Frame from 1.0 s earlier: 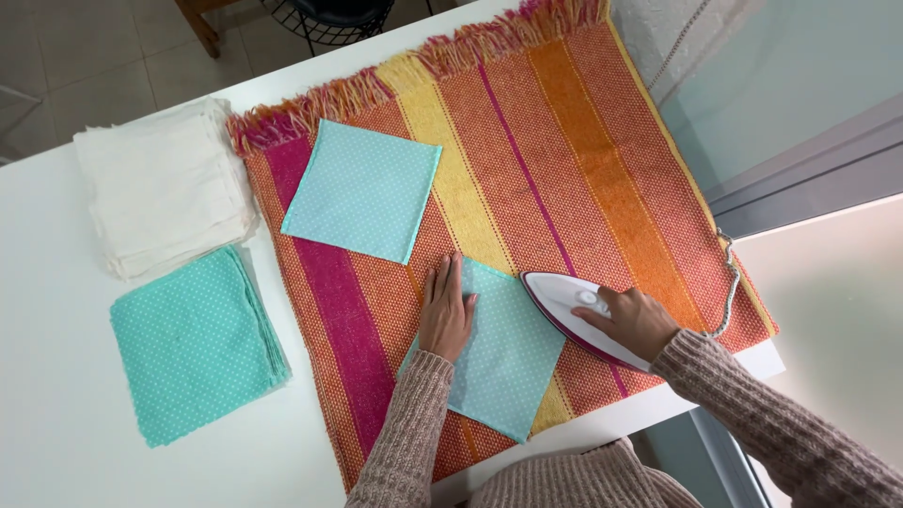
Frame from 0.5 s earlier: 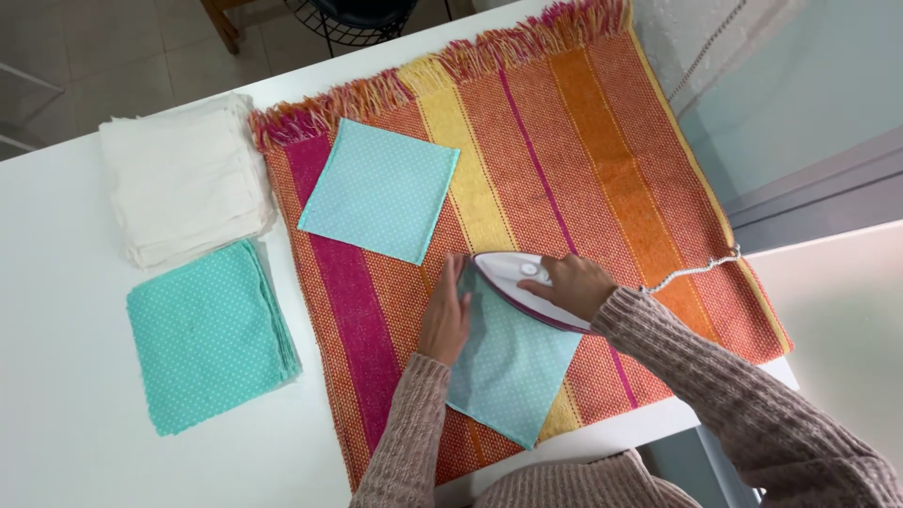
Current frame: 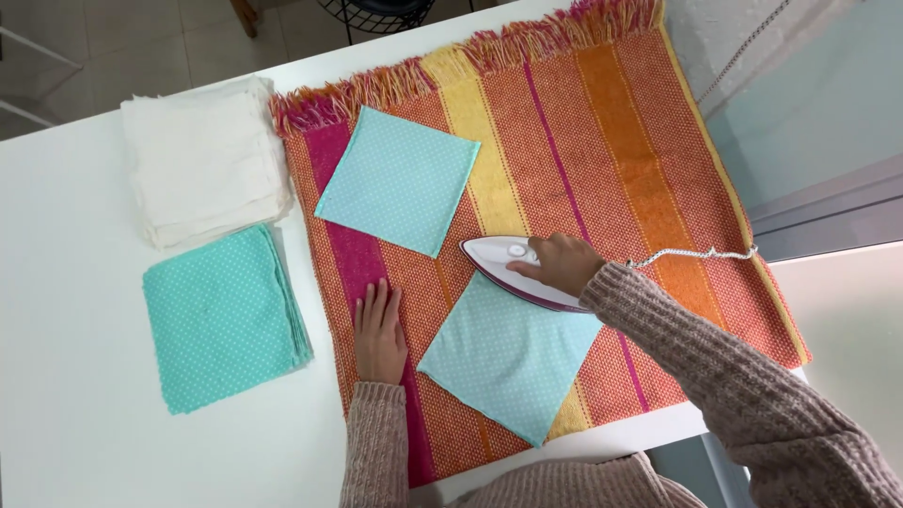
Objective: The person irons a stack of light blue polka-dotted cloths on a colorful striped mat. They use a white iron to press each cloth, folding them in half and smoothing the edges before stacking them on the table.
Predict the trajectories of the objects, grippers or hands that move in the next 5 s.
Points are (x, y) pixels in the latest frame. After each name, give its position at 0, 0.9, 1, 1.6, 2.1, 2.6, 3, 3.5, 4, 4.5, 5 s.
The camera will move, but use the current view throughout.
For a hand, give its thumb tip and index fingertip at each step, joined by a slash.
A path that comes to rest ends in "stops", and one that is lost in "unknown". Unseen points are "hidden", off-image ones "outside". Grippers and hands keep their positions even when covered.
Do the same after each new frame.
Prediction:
white and magenta iron: (531, 272) (531, 271) (534, 268) (538, 272) (592, 316) (621, 333) (608, 319) (547, 284) (534, 279) (532, 275) (534, 268)
right hand: (511, 266)/(536, 253) (509, 261)/(531, 246) (509, 255)/(533, 243) (512, 259)/(536, 244) (575, 313)/(598, 301) (604, 332)/(628, 327) (596, 314)/(618, 305) (527, 274)/(551, 266) (514, 271)/(540, 259) (512, 266)/(536, 252) (511, 256)/(537, 246)

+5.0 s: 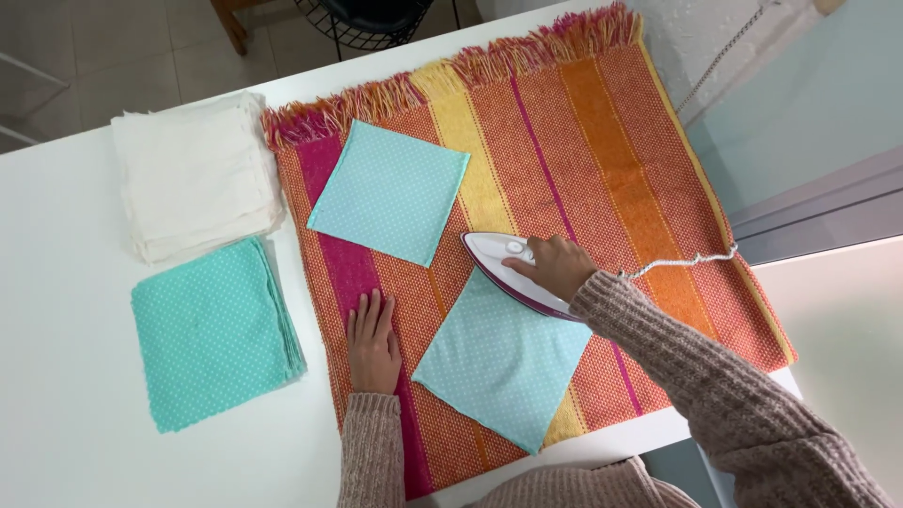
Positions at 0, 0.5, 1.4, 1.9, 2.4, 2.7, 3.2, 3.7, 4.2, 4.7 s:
white and magenta iron: (528, 274) (529, 275) (576, 308) (601, 323) (595, 316) (579, 308) (547, 291) (538, 286) (632, 299) (657, 296)
left hand: (389, 327)/(394, 296) (389, 327)/(395, 295) (390, 328)/(394, 296) (390, 326)/(394, 295) (389, 326)/(393, 295) (388, 326)/(391, 296) (387, 327)/(392, 296) (387, 326)/(391, 301) (471, 304)/(455, 286) (489, 303)/(487, 294)
right hand: (505, 262)/(530, 252) (507, 262)/(532, 254) (559, 301)/(586, 295) (590, 319)/(612, 312) (585, 313)/(606, 303) (568, 304)/(591, 296) (528, 283)/(554, 275) (517, 276)/(541, 262) (608, 282)/(632, 276) (502, 326)/(498, 296)

